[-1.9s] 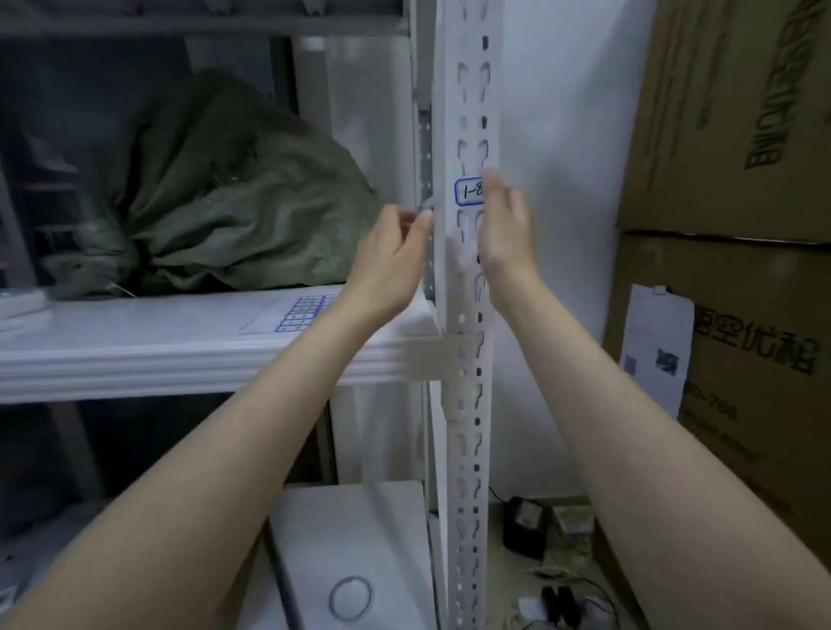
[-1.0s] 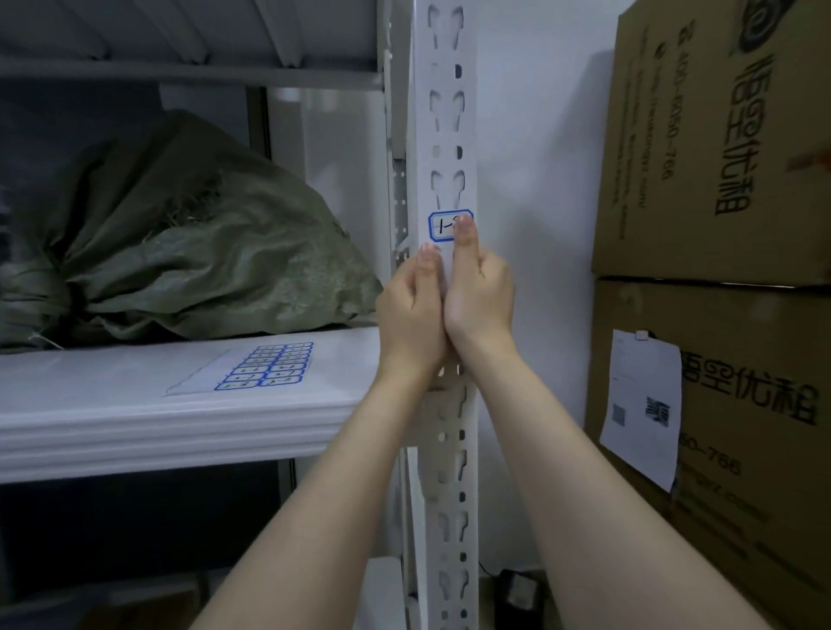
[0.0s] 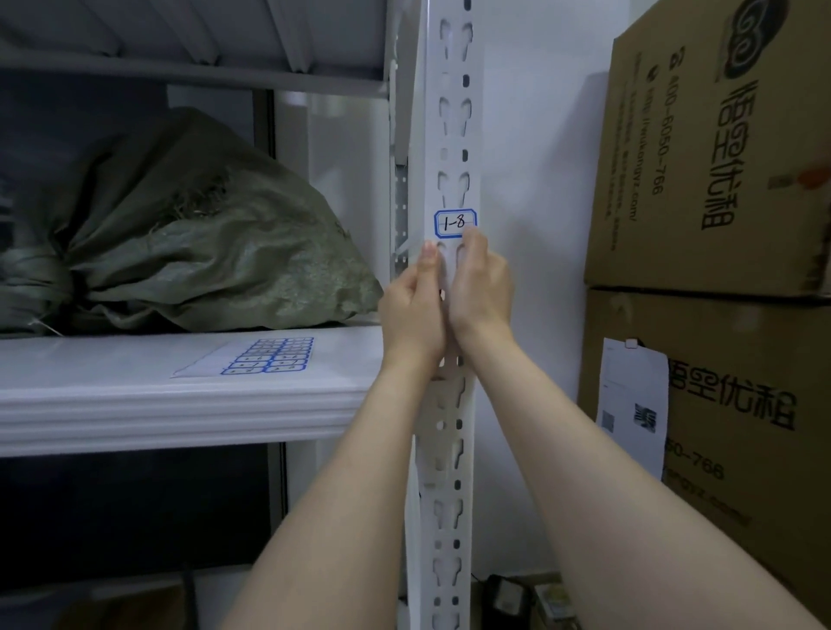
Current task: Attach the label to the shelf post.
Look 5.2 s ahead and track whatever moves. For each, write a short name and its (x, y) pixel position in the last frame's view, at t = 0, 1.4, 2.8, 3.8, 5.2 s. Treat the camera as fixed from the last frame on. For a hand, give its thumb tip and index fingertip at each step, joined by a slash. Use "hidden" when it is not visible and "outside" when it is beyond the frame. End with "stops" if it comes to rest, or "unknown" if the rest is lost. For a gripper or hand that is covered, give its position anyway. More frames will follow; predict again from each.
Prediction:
left hand: (430, 238)/(457, 285) (435, 240)/(445, 303) (419, 241)/(466, 276) (421, 239)/(458, 304) (438, 238)/(473, 273)
right hand: (471, 227)/(459, 273) (466, 241)/(457, 270) (455, 231)/(470, 210) (459, 231)/(473, 211) (461, 235)/(476, 217)

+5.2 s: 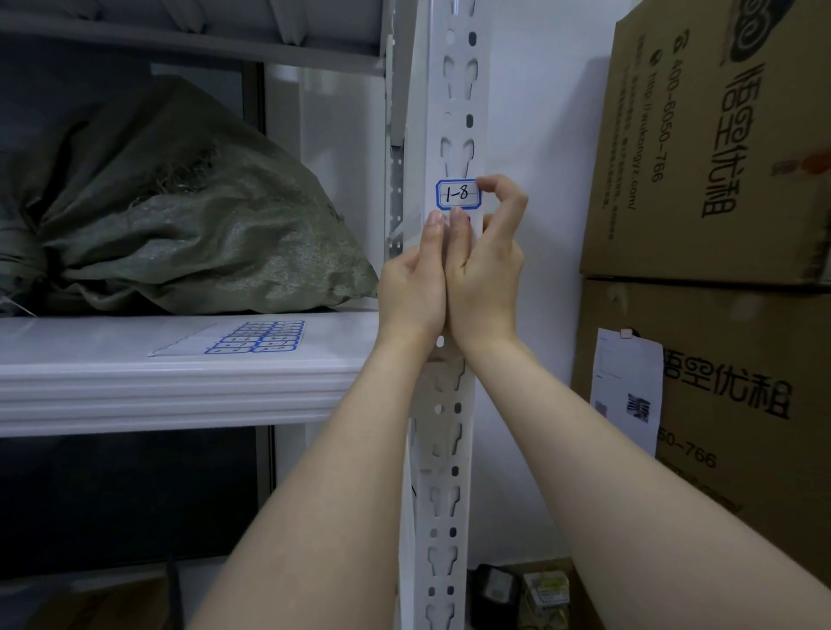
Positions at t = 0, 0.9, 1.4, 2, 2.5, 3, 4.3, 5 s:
left hand: (438, 211)/(473, 249) (437, 213)/(468, 257) (417, 204)/(472, 248) (427, 200)/(469, 252) (431, 176)/(448, 251) (435, 177)/(433, 250) stops
right hand: (462, 208)/(478, 189) (461, 206)/(476, 186) (451, 192)/(477, 181) (456, 193)/(476, 178) (467, 194)/(479, 183) (474, 195)/(483, 185) stops

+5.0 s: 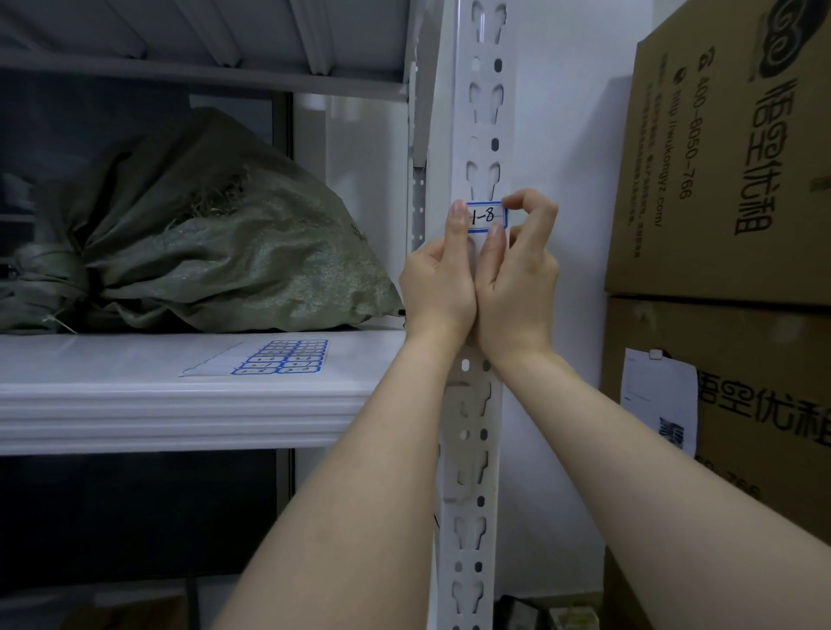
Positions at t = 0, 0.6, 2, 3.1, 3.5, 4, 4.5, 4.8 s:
left hand: (462, 201)/(462, 276) (460, 201)/(455, 270) (459, 201)/(452, 271) (460, 202)/(451, 271) (463, 200)/(448, 275) (463, 203)/(443, 269) (465, 201)/(447, 272) (466, 204)/(453, 282)
right hand: (500, 221)/(508, 205) (510, 202)/(515, 195) (508, 212)/(508, 220) (503, 228)/(496, 229) (507, 212)/(520, 205) (510, 191)/(517, 199) (499, 215)/(512, 220) (501, 197)/(514, 199)

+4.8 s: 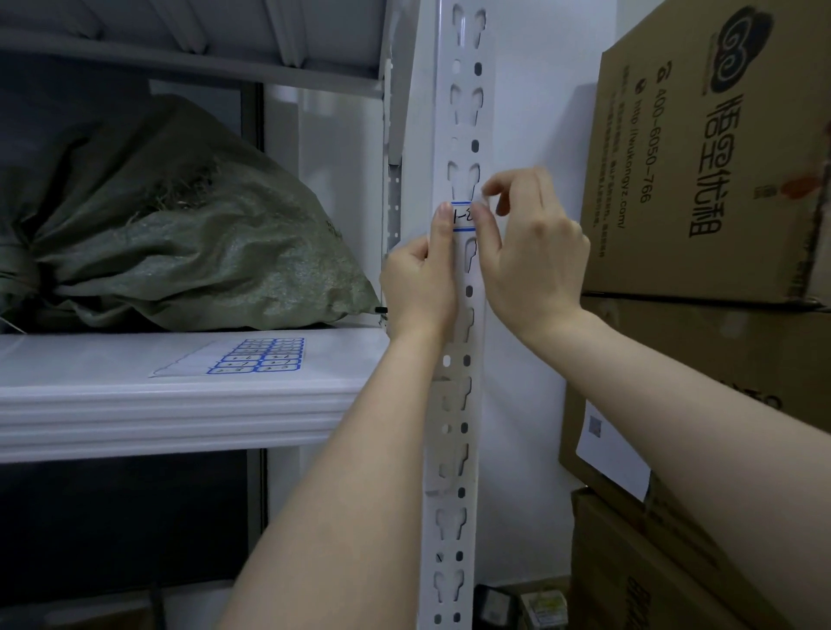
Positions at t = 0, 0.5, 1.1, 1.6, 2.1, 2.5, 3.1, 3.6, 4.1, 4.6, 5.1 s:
right hand: (481, 197)/(492, 198) (486, 195)/(498, 207) (487, 197)/(495, 201) (486, 193)/(497, 202) (482, 202)/(492, 202) (483, 192)/(495, 202) (481, 210)/(496, 199) (486, 192)/(493, 200) (485, 199)/(500, 209) (482, 215)/(499, 213) (487, 200)/(497, 204)

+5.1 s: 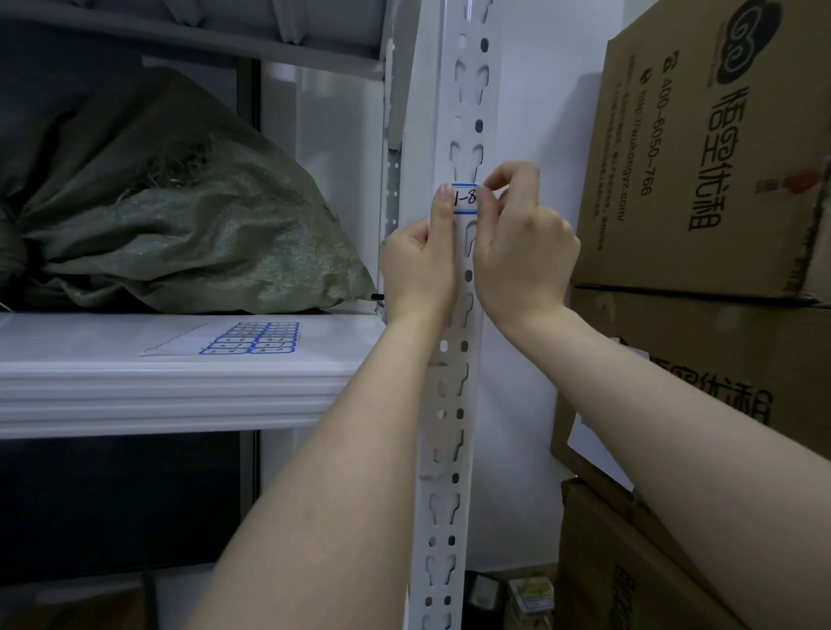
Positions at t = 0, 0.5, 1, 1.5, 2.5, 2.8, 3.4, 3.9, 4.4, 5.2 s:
left hand: (448, 184)/(430, 253) (461, 181)/(437, 246) (465, 178)/(450, 236) (465, 180)/(447, 239) (462, 178)/(449, 240) (462, 178)/(452, 243) (461, 178)/(454, 240) (462, 175)/(452, 242) (468, 176)/(450, 243) (449, 229)/(459, 235)
right hand: (489, 183)/(499, 188) (484, 189)/(496, 199) (484, 183)/(495, 195) (484, 182)/(497, 199) (488, 192)/(505, 194) (483, 193)/(504, 191) (482, 180)/(493, 190) (484, 203)/(494, 209) (481, 216)/(501, 227) (467, 227)/(459, 233)

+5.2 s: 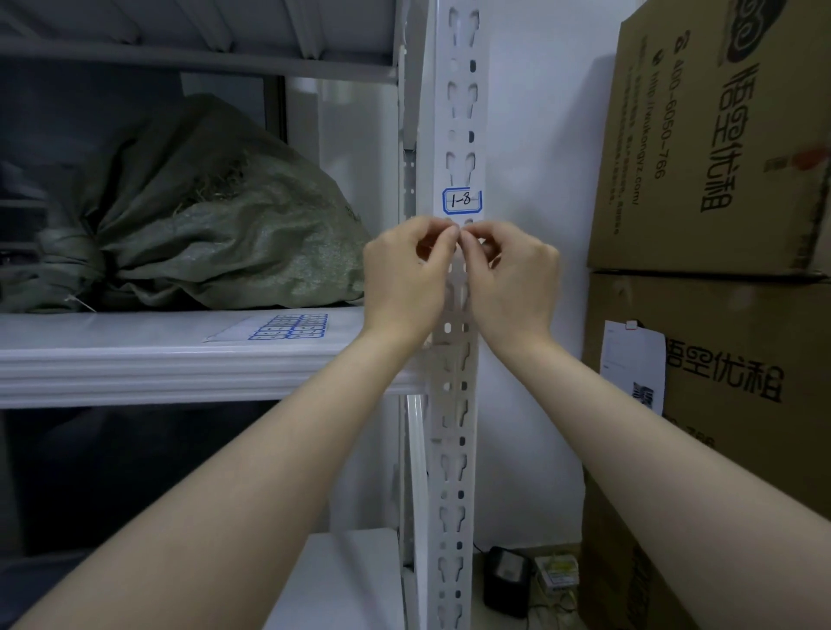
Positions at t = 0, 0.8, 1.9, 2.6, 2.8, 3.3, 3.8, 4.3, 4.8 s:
left hand: (447, 228)/(457, 232) (441, 233)/(441, 233) (433, 215)/(438, 225) (477, 189)/(484, 184) (480, 191)/(482, 193) (480, 194)/(479, 194) (480, 206)/(470, 196) stops
right hand: (462, 226)/(457, 230) (442, 231)/(435, 226) (444, 218)/(442, 232) (504, 204)/(496, 211) (497, 209)/(489, 218) (500, 210)/(490, 225) (500, 216)/(491, 227) stops

